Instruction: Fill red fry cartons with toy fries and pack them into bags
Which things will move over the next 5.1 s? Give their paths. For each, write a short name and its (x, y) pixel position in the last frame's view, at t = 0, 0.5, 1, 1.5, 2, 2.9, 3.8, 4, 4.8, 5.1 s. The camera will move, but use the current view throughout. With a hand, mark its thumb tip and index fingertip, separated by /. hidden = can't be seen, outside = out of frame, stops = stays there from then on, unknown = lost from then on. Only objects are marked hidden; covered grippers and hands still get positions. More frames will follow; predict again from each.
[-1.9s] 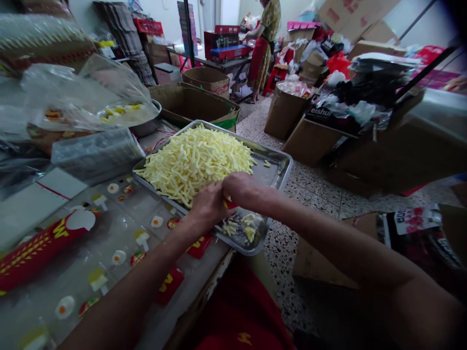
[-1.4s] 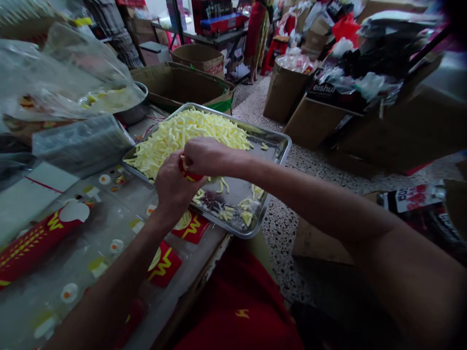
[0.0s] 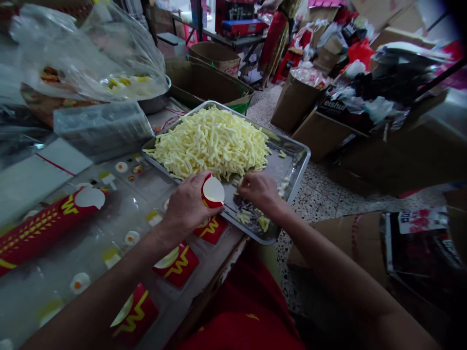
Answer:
red fry carton: (212, 193) (182, 188) (194, 196) (217, 193) (195, 199) (186, 188) (197, 203) (210, 205) (128, 281) outside
left hand: (219, 206)/(211, 174) (198, 199)/(183, 169) (205, 209)/(195, 178) (221, 199)/(218, 184) (208, 205)/(198, 179) (211, 199)/(190, 168) (213, 214)/(200, 180) (220, 218)/(210, 186) (151, 272)/(120, 248) outside
right hand: (245, 188)/(245, 189) (236, 194)/(236, 191) (237, 200)/(228, 199) (221, 191)/(218, 197) (208, 198)/(202, 201) (256, 186)/(251, 186) (241, 202)/(234, 203) (243, 199)/(239, 198) (127, 293)/(132, 310) outside

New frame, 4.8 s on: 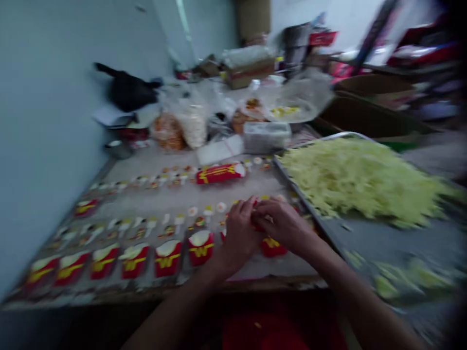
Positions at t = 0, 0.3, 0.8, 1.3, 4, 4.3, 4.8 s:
red fry carton: (255, 216) (179, 215) (113, 197) (99, 210) hidden hidden hidden
red fry carton: hidden hidden hidden hidden (237, 165) (255, 151) (273, 182)
left hand: (263, 222)/(257, 197) (197, 223)/(179, 196) (100, 209)/(84, 196) (103, 219)/(103, 205) (242, 173)/(241, 156) (263, 161)/(258, 135) (289, 180)/(281, 173)
right hand: (257, 220)/(254, 230) (192, 218)/(183, 217) (121, 194)/(118, 193) (106, 206)/(106, 210) (326, 212)/(325, 200) (331, 214)/(330, 213) (382, 223)/(376, 220)

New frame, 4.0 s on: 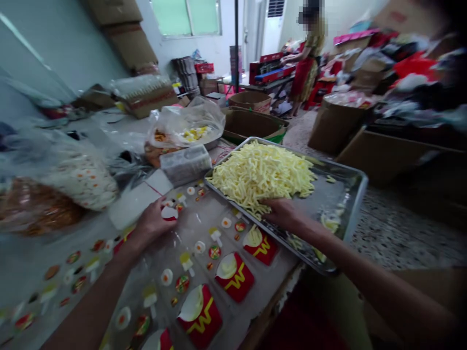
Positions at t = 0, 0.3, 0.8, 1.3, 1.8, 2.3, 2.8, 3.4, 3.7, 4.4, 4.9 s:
red fry carton: (169, 213) (177, 196) (211, 219) (246, 224) (259, 221) (267, 217) (245, 197) (245, 209) (260, 223) (269, 214) (264, 208)
left hand: (178, 219)/(169, 199) (191, 203)/(173, 176) (223, 212)/(216, 202) (259, 234)/(241, 202) (261, 231)/(256, 202) (273, 226)/(265, 196) (258, 205)/(241, 178) (257, 220)/(242, 187) (268, 234)/(258, 201) (277, 220)/(264, 193) (275, 219)/(263, 190)
right hand: (266, 216)/(261, 204) (270, 215)/(269, 214) (298, 206)/(295, 205) (290, 219)/(294, 214) (288, 213)/(292, 217) (277, 215)/(275, 222) (262, 194)/(261, 192) (276, 218)/(271, 212) (304, 231)/(298, 230) (272, 206)/(268, 210) (275, 202)/(272, 204)

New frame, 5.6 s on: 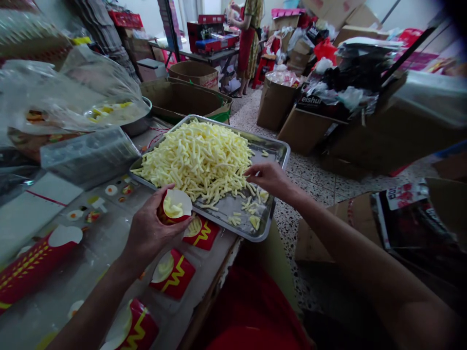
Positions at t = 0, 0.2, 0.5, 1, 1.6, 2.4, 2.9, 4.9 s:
red fry carton: (175, 207) (177, 207) (167, 209) (176, 203) (175, 206) (200, 216) (169, 221) hidden
stack of nested red fry cartons: (35, 262) (35, 262) (35, 262) (35, 262) (35, 262) (35, 262) (35, 262) (17, 282)
left hand: (192, 217)/(174, 185) (195, 217)/(176, 184) (190, 217)/(171, 187) (192, 216)/(174, 182) (190, 216)/(174, 185) (214, 227)/(199, 194) (178, 223)/(169, 201) (42, 267)/(27, 247)
right hand: (247, 179)/(244, 176) (234, 184)/(226, 182) (228, 182)/(221, 181) (236, 196)/(232, 194) (239, 198)/(227, 193) (229, 187)/(235, 190) (176, 223)/(179, 235) (48, 249)/(66, 250)

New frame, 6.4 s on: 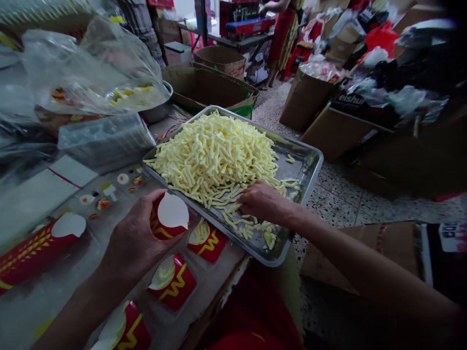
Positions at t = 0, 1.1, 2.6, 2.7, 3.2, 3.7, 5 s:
red fry carton: (169, 217) (223, 200) (175, 205) (183, 208) (192, 233) (219, 197) (208, 208)
left hand: (184, 226)/(166, 192) (221, 211)/(216, 185) (196, 215)/(177, 184) (200, 219)/(182, 187) (203, 248)/(195, 218) (227, 200)/(218, 180) (219, 221)/(207, 188)
right hand: (245, 206)/(245, 210) (227, 195)/(230, 197) (228, 216)/(228, 211) (228, 219)/(227, 215) (229, 206)/(233, 202) (224, 193)/(224, 200) (241, 210)/(238, 207)

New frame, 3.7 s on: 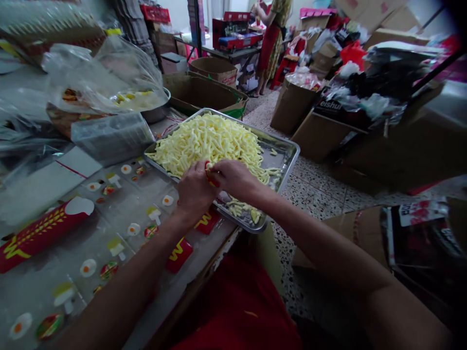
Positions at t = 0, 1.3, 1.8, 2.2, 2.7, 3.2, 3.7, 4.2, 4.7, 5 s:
red fry carton: (211, 176) (202, 187) (187, 193) (157, 200) (140, 205) (129, 216) outside outside outside outside
stack of nested red fry cartons: (44, 229) (44, 229) (44, 229) (44, 229) (44, 229) (44, 229) (44, 229) (44, 229) (44, 229) (14, 250)
left hand: (217, 180)/(210, 165) (211, 199)/(201, 172) (196, 198)/(187, 180) (177, 209)/(156, 185) (165, 211)/(138, 188) (157, 219)/(133, 198) (16, 312)/outside outside outside (79, 222)/(66, 202)
right hand: (215, 173)/(215, 180) (231, 193)/(228, 192) unknown

